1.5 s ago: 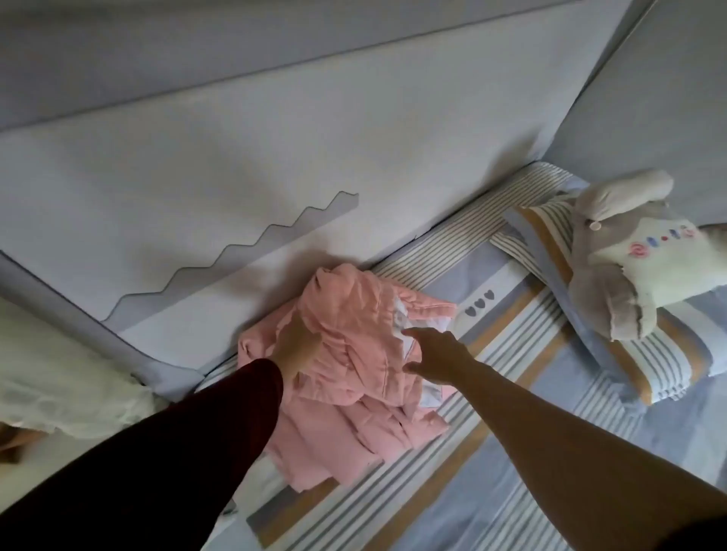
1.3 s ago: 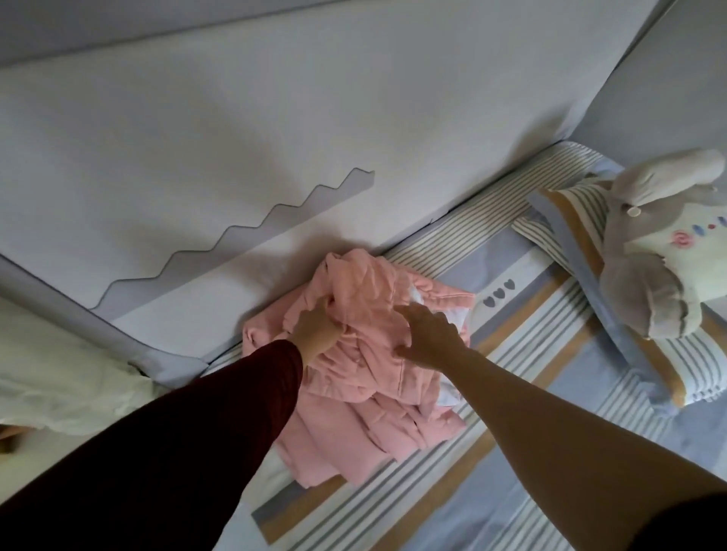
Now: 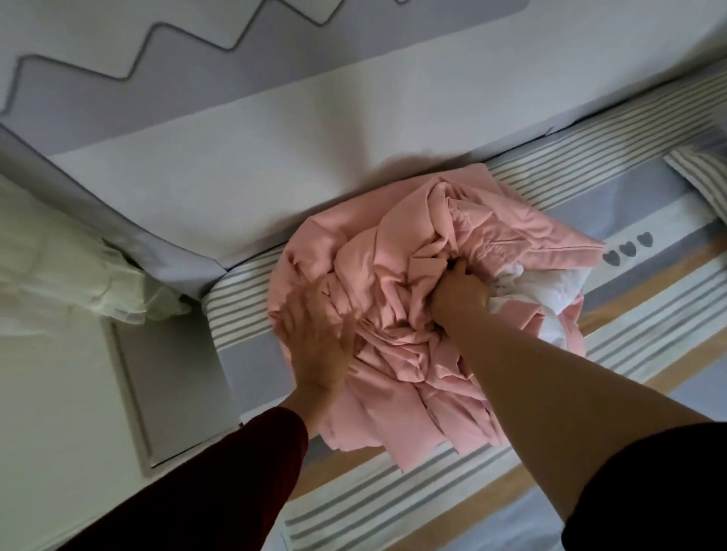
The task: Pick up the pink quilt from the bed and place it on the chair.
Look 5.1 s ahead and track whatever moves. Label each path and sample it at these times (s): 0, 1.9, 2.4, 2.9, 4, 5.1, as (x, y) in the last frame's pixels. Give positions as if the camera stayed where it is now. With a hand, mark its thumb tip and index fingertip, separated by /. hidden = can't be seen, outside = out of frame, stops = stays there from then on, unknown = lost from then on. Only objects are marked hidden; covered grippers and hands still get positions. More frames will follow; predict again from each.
pink quilt: (418, 312) hidden (436, 299) (431, 314) (403, 496) outside

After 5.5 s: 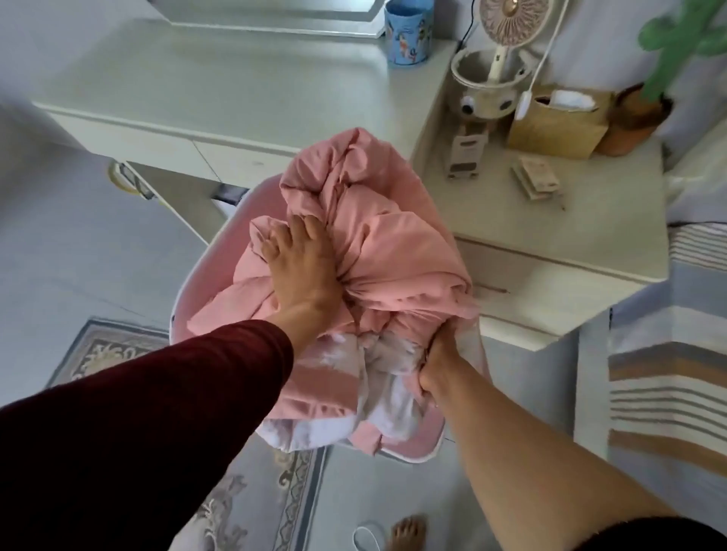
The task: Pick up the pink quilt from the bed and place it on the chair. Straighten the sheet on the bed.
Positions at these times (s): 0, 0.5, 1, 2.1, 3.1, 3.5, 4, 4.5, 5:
pink quilt: (354, 293) (394, 345) (390, 349) (420, 332) hidden hidden hidden hidden hidden
left hand: (309, 257)/(304, 222) (377, 318)/(338, 288) (378, 322)/(341, 315) (493, 327)/(505, 303) outside outside outside outside outside
right hand: (452, 306)/(412, 313) (462, 322)/(467, 358) (432, 337)/(482, 348) (573, 372)/(571, 362) outside outside outside outside outside

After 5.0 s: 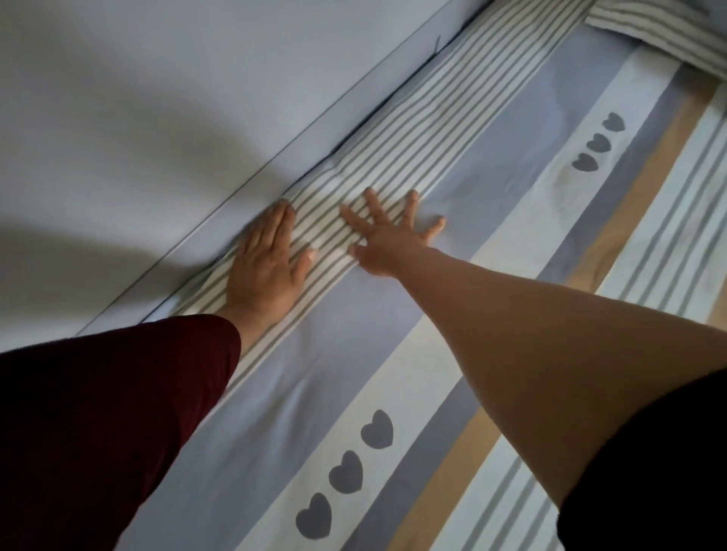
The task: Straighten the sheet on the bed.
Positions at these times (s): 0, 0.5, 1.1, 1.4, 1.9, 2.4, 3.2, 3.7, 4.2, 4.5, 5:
left hand: (309, 250)/(287, 214) (521, 197)/(526, 163) (480, 110)/(459, 81) (533, 119)/(536, 89) (553, 168)/(559, 124) outside outside outside outside outside outside
right hand: (348, 243)/(341, 202) (589, 212)/(620, 175) (534, 136)/(529, 111) (620, 153)/(644, 134) (580, 208)/(596, 167) outside outside outside outside outside outside

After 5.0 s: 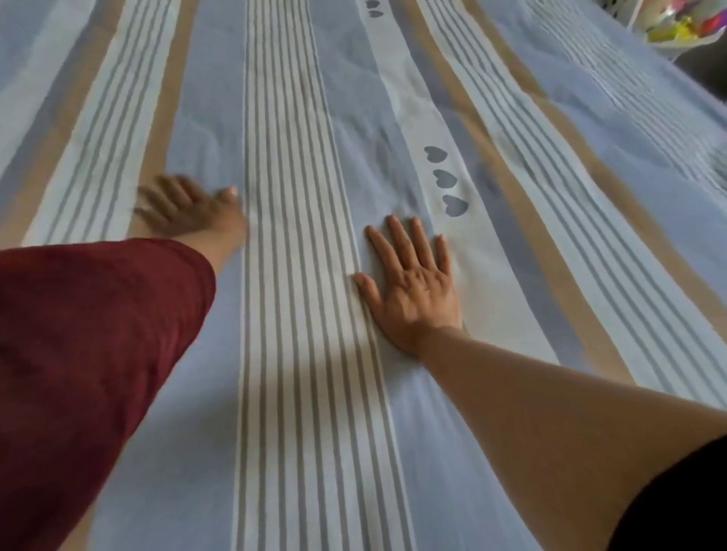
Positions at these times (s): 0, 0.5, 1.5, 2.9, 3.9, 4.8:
left hand: (228, 191)/(185, 178) (346, 179)/(324, 156) (496, 181)/(482, 162) outside/(701, 289) outside unknown
right hand: (363, 269)/(377, 224) (375, 244)/(377, 202) (533, 181)/(517, 152) outside outside unknown

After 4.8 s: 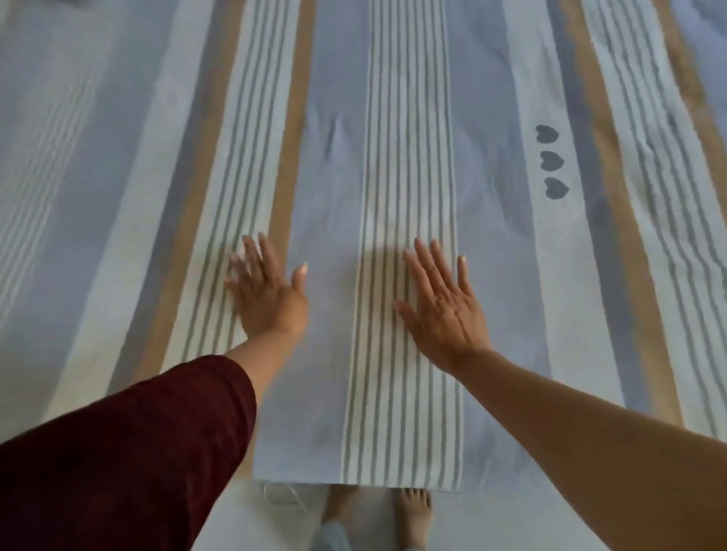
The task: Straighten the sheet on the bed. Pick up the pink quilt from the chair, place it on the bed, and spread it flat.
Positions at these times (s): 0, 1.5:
left hand: (299, 265)/(258, 238) outside
right hand: (400, 300)/(411, 251) outside

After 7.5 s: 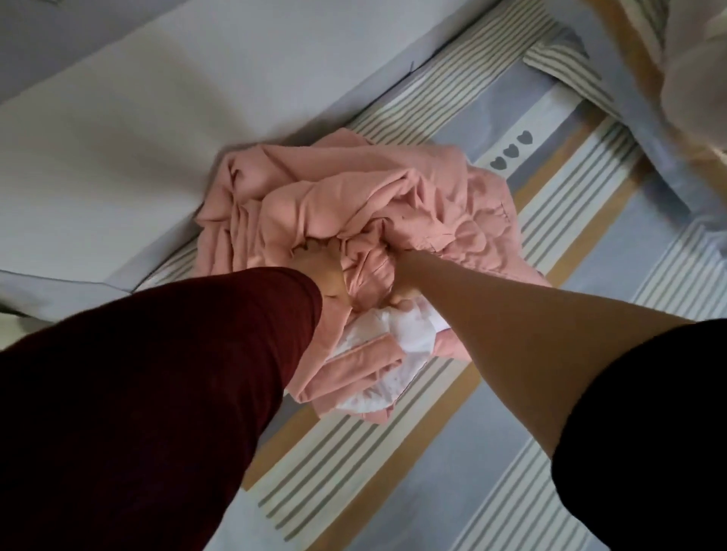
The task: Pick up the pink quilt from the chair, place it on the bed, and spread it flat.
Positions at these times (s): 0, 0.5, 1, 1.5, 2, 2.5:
pink quilt: (363, 256) (364, 255) (364, 255) (361, 260) (429, 347) outside

